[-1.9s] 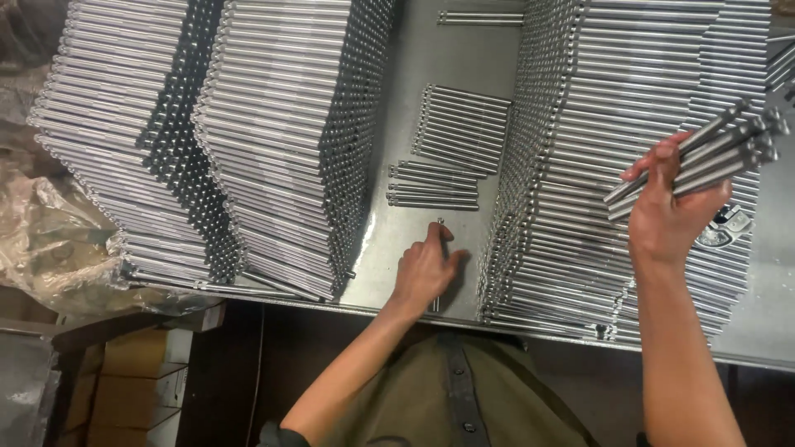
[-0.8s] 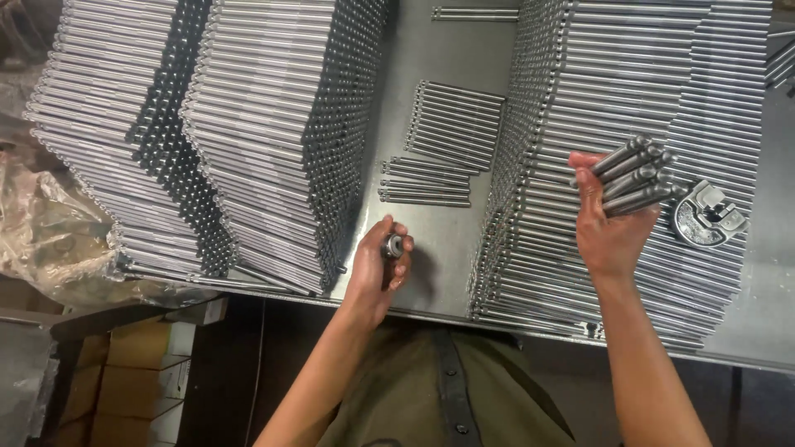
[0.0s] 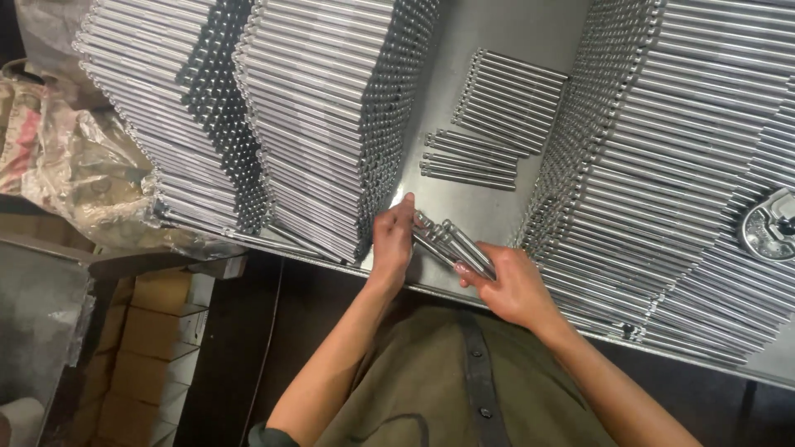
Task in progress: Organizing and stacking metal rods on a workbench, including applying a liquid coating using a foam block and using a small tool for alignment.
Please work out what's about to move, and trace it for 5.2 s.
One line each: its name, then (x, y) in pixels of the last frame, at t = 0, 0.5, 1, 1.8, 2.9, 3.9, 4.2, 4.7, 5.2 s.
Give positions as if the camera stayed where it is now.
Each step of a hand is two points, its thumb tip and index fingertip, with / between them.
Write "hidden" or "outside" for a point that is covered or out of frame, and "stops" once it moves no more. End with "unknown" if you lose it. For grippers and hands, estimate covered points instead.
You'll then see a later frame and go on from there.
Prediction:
bundle of steel rods: (460, 252) (474, 266) (481, 275) (463, 271) (452, 262) (458, 237) (455, 249) (452, 252) (450, 257)
left hand: (411, 199)/(423, 224) (417, 202)/(435, 232) (411, 200)/(438, 236) (411, 196)/(423, 228) (416, 203)/(425, 236) (406, 184)/(424, 211) (420, 186)/(429, 221) (404, 191)/(422, 218) (417, 202)/(432, 236)
right hand: (455, 271)/(465, 275) (485, 288)/(477, 277) (477, 292)/(489, 266) (456, 292)/(455, 292) (444, 281)/(446, 281) (477, 263)/(456, 231) (451, 265)/(445, 259) (472, 265)/(446, 238) (446, 267)/(436, 268)

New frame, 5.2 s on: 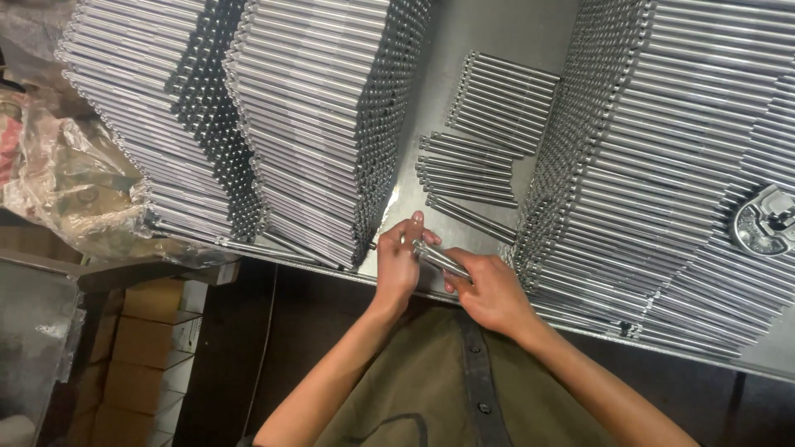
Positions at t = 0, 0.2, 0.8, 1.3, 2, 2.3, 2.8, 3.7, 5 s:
bundle of steel rods: (450, 263) (449, 255) (435, 272) (436, 267) (430, 261) (460, 227) hidden hidden hidden
bundle of steel rods: hidden hidden hidden hidden hidden hidden hidden (632, 133) (490, 250)
flat row of steel rods: (492, 128) (492, 128) (492, 128) (492, 128) (492, 128) (492, 128) (500, 88) stops
left hand: (415, 208)/(431, 242) (404, 207)/(421, 239) (392, 205)/(414, 236) (408, 211)/(424, 246) (384, 213)/(404, 242) (399, 212)/(417, 242) (427, 209)/(440, 239) (420, 209)/(432, 235) (422, 184)/(436, 215)
right hand: (446, 274)/(436, 275) (465, 268)/(443, 250) (440, 284)/(421, 259) (435, 277)/(429, 277) (440, 266)/(427, 258) (448, 244)/(456, 207) (458, 171)/(456, 134) (572, 128)/(644, 80) (478, 257)/(487, 282)

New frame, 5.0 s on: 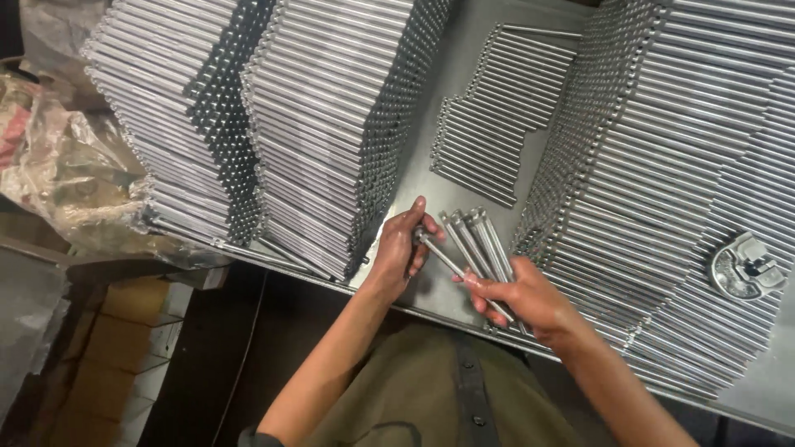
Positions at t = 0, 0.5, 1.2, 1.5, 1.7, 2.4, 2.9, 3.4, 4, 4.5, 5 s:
bundle of steel rods: (482, 263) (454, 259) (451, 252) (458, 235) (457, 265) (453, 244) (442, 261) (450, 251) (447, 259) (447, 258) (438, 261)
small metal ring gauge: (419, 235) hidden hidden hidden (403, 243) hidden hidden hidden hidden hidden hidden
left hand: (421, 196)/(432, 227) (409, 196)/(417, 230) (405, 193)/(421, 225) (398, 193)/(417, 203) (406, 195)/(417, 229) (390, 199)/(410, 222) (412, 207)/(420, 241) (391, 204)/(414, 232) (405, 197)/(417, 234) (392, 199)/(413, 225) (389, 212)/(411, 244)
right hand: (470, 269)/(477, 294) (445, 281)/(448, 287) (448, 278)/(451, 283) (486, 257)/(467, 232) (444, 283)/(444, 286) (467, 261)/(454, 243) (453, 279)/(450, 266) (463, 261)/(452, 251) (444, 279)/(441, 276) (459, 275)/(437, 254) (446, 269)/(431, 261)

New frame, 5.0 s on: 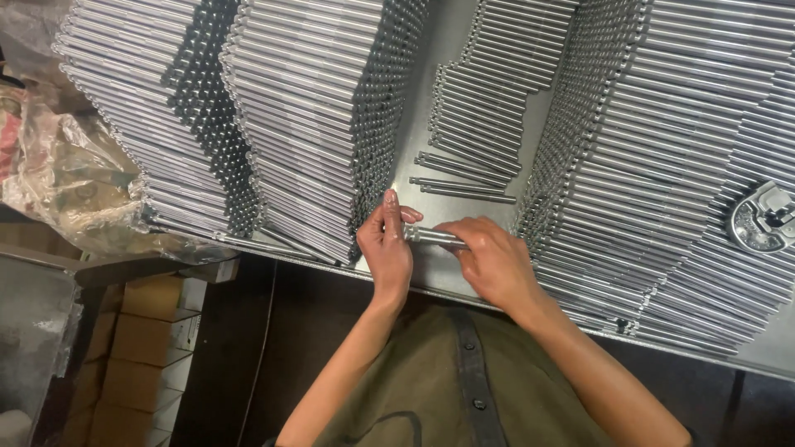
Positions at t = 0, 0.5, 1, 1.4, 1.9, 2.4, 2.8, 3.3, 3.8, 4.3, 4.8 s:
bundle of steel rods: (445, 240) (446, 241) (434, 259) (446, 230) (435, 236) (473, 161) hidden hidden hidden hidden hidden
small metal ring gauge: hidden hidden hidden hidden hidden hidden hidden (434, 182) (444, 179) (453, 150) (463, 121)
flat row of steel rods: (498, 84) (498, 84) (498, 84) (498, 84) (498, 84) (504, 70) (498, 54) (489, 64) (489, 64) (494, 65) outside
left hand: (390, 193)/(416, 224) (384, 201)/(407, 214) (400, 196)/(420, 233) (390, 190)/(413, 212) (384, 187)/(410, 218) (409, 176)/(431, 211) (453, 188)/(452, 188) (454, 164)/(442, 166) (459, 151)/(450, 163) (479, 102)/(470, 118) (501, 41)/(479, 66)
right hand: (453, 247)/(438, 240) (455, 247)/(434, 231) (450, 267)/(424, 253) (458, 241)/(441, 221) (446, 244)/(429, 230) (455, 194)/(444, 156) (457, 164)/(441, 130) (530, 10)/outside outside (495, 21)/(485, 1) outside

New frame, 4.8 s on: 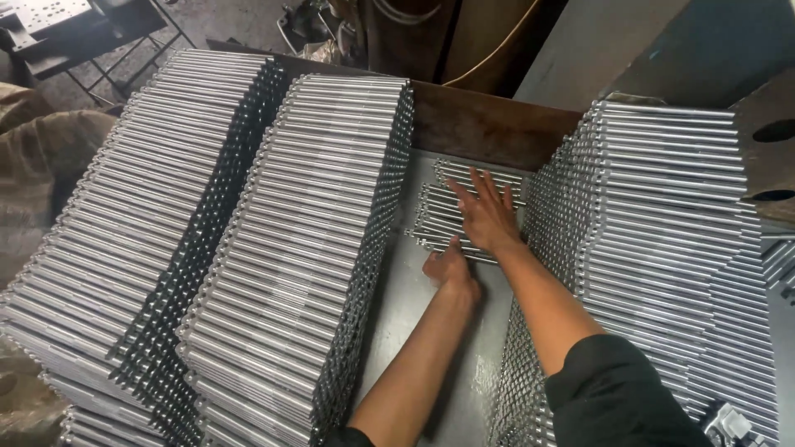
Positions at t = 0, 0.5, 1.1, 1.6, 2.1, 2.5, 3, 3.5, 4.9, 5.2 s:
small metal ring gauge: (428, 319) (434, 290) (429, 349) stops
flat row of steel rods: (467, 214) (463, 216) (461, 233) (459, 243) (461, 245) (462, 244) (462, 245) (460, 245) (464, 252) (467, 256)
left hand: (457, 239)/(439, 252) (453, 270)/(432, 272) (458, 269)/(434, 231) (440, 190)/(432, 155) (439, 196)/(430, 158) (442, 197)/(433, 157) (443, 202)/(438, 161) (431, 208)/(418, 175) (434, 223)/(418, 184) (431, 262)/(419, 229)
right hand: (464, 202)/(456, 179) (467, 205)/(500, 181) (484, 196)/(518, 178) (485, 194)/(512, 173) (491, 199)/(516, 169) (491, 197)/(514, 168) (490, 192)/(512, 169) (488, 230)/(516, 204) (476, 242)/(512, 212) (467, 283)/(504, 264)

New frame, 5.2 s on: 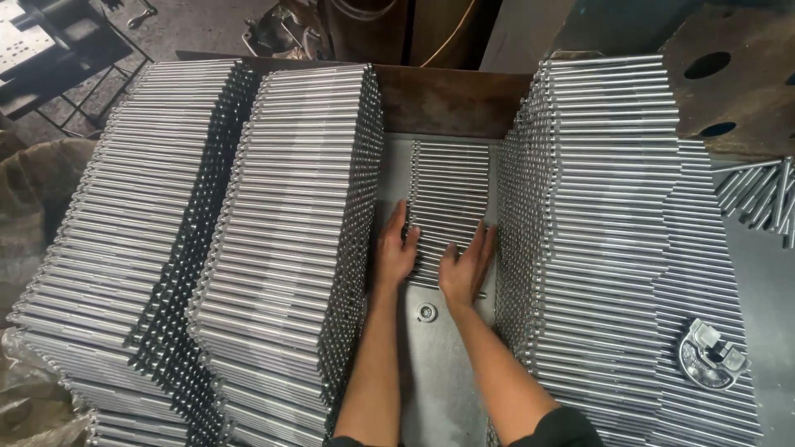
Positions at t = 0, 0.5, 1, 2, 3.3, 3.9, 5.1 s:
left hand: (418, 229)/(402, 201) (424, 214)/(403, 177) (428, 200)/(409, 160) (420, 215)/(398, 192) (388, 228)/(395, 208) (405, 203)/(405, 191) (403, 141)/(408, 137)
right hand: (453, 244)/(485, 222) (463, 217)/(490, 192) (465, 210)/(490, 177) (423, 290)/(471, 251) (437, 235)/(461, 212) (442, 230)/(456, 200) (445, 184)/(489, 149)

